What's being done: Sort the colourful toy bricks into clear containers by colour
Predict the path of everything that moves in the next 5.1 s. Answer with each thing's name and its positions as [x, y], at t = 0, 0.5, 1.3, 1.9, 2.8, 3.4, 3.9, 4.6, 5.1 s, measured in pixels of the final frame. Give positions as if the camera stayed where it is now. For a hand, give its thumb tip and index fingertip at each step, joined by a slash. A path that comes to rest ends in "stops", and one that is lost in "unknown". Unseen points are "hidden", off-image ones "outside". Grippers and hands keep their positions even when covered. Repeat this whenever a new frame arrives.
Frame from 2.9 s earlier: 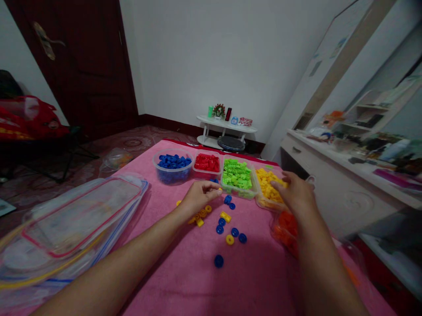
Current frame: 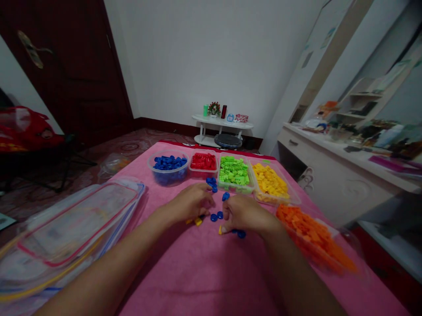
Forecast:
handful of yellow bricks: [196, 220] [196, 220] [191, 208] [197, 188] hidden hidden hidden hidden hidden
handful of blue bricks: [216, 217] [216, 217] [216, 217] [216, 217] [216, 217] [214, 207] [206, 195] hidden hidden
right hand: [226, 230]/[228, 221] [220, 214]/[214, 216] [207, 219]/[200, 215] [207, 189]/[206, 190] unknown

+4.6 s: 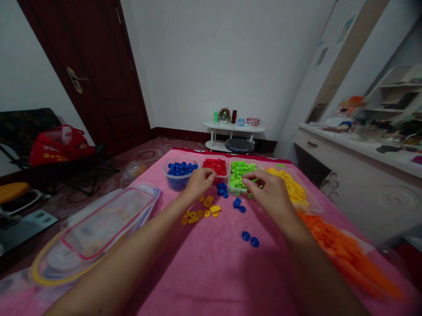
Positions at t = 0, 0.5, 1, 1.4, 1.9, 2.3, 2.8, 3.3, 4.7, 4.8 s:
handful of blue bricks: [222, 190] [226, 194] [229, 198] [232, 201] [236, 202] [221, 204] [227, 191] [191, 163] hidden hidden
handful of blue bricks: hidden hidden hidden hidden hidden hidden hidden [225, 211] [223, 197] [225, 199]
left hand: [212, 176]/[216, 176] [229, 189]/[226, 184] [228, 193]/[225, 194] [228, 192]/[228, 190] [230, 207]/[234, 205] [220, 207]/[224, 208] [222, 183]/[229, 187] [196, 158]/[199, 161] [219, 181]/[231, 194] [221, 184]/[231, 195]
right hand: [244, 180]/[242, 181] [241, 186]/[237, 188] [239, 191]/[237, 193] [242, 200]/[239, 199] [243, 205]/[240, 201] [241, 210]/[234, 207] [233, 197]/[228, 189] [241, 185]/[237, 183] [224, 195]/[221, 186] [222, 196]/[221, 186]

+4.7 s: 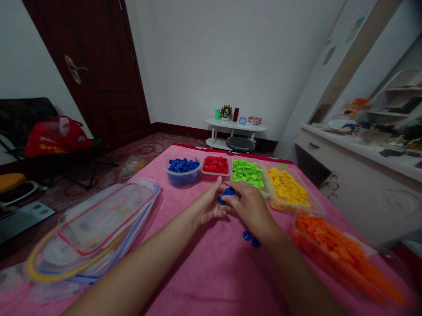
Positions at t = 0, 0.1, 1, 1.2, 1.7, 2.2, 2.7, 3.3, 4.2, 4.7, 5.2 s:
handful of yellow bricks: hidden hidden hidden hidden hidden hidden [221, 215] [223, 216] [226, 196] [252, 189] [282, 169]
left hand: [222, 180]/[234, 193] [224, 183]/[234, 194] [212, 203]/[211, 188] [217, 216]/[217, 205] [229, 210]/[234, 202] [230, 202]/[229, 194] [227, 198]/[227, 193] [202, 201]/[206, 203] [224, 185]/[225, 183] [228, 189]/[234, 184] [219, 179]/[225, 177]
right hand: [227, 194]/[224, 184] [225, 195]/[224, 184] [252, 212]/[249, 204] [239, 210]/[236, 199] [230, 208]/[229, 200] [234, 198]/[231, 193] [264, 182]/[263, 178] [225, 221]/[225, 213] [228, 191]/[226, 193] [256, 180]/[251, 179] [314, 146]/[291, 153]

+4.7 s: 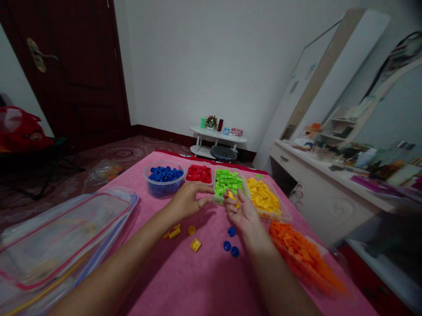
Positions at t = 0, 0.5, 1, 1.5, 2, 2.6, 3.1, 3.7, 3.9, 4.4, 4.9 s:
square yellow brick: [196, 245] [196, 245] [196, 245] [196, 245] [196, 245] [196, 245] [196, 245] [196, 245] [199, 232] [206, 202] [252, 195]
handful of yellow bricks: [233, 198] [259, 179] hidden hidden hidden hidden hidden hidden hidden hidden hidden
handful of yellow bricks: [174, 232] [174, 232] [174, 232] [196, 218] [222, 194] [213, 203] [260, 184] hidden hidden hidden hidden
left hand: [211, 199]/[217, 193] [203, 189]/[209, 187] [188, 179]/[193, 178] [193, 186]/[197, 186] [202, 223]/[210, 215] [209, 196]/[211, 193] [212, 193]/[217, 191] [206, 229]/[206, 219] [203, 257]/[203, 236] [206, 209]/[208, 207] [219, 204]/[220, 194]
right hand: [237, 189]/[232, 189] [284, 160]/[266, 165] [193, 203]/[191, 197] [193, 222]/[190, 219] [222, 190]/[221, 191] [222, 191]/[212, 195] [263, 173]/[256, 175] [269, 175]/[262, 185] [229, 213]/[226, 209] [217, 203]/[207, 211] [255, 182]/[245, 186]

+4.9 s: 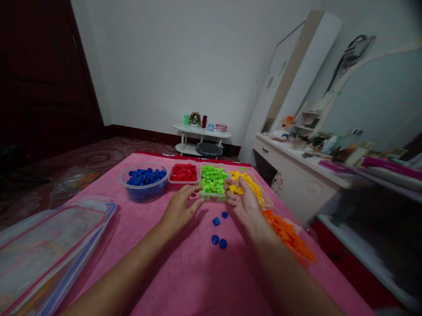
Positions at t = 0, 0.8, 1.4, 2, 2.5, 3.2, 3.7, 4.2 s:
round blue brick: [215, 240] [215, 240] [215, 240] [215, 240] [215, 240] [215, 240] [214, 228] hidden
square blue brick: [216, 221] [216, 221] [216, 221] [216, 221] [215, 218] [166, 180] hidden hidden
left hand: [204, 201]/[205, 191] [200, 213]/[204, 212] [200, 213]/[203, 213] [199, 213]/[203, 212] [200, 212]/[203, 212] [173, 169]/[176, 170] [196, 182]/[198, 184] [211, 198]/[213, 208]
right hand: [237, 175]/[228, 181] [247, 188]/[246, 182] [238, 177]/[236, 176] [226, 192]/[222, 193] [217, 219]/[212, 216] [203, 203]/[200, 201] [218, 232]/[215, 231] [223, 243]/[216, 244]

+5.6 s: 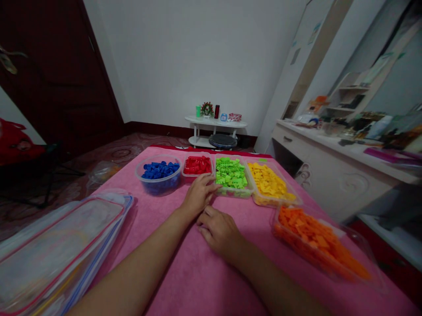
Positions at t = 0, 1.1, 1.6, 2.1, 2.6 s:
clear container of orange bricks: [316, 240] [316, 240] [280, 238] [251, 236] [217, 222]
left hand: [216, 190]/[223, 187] [215, 193]/[220, 190] [214, 193]/[220, 190] [206, 187]/[213, 184] [81, 253]/[78, 253]

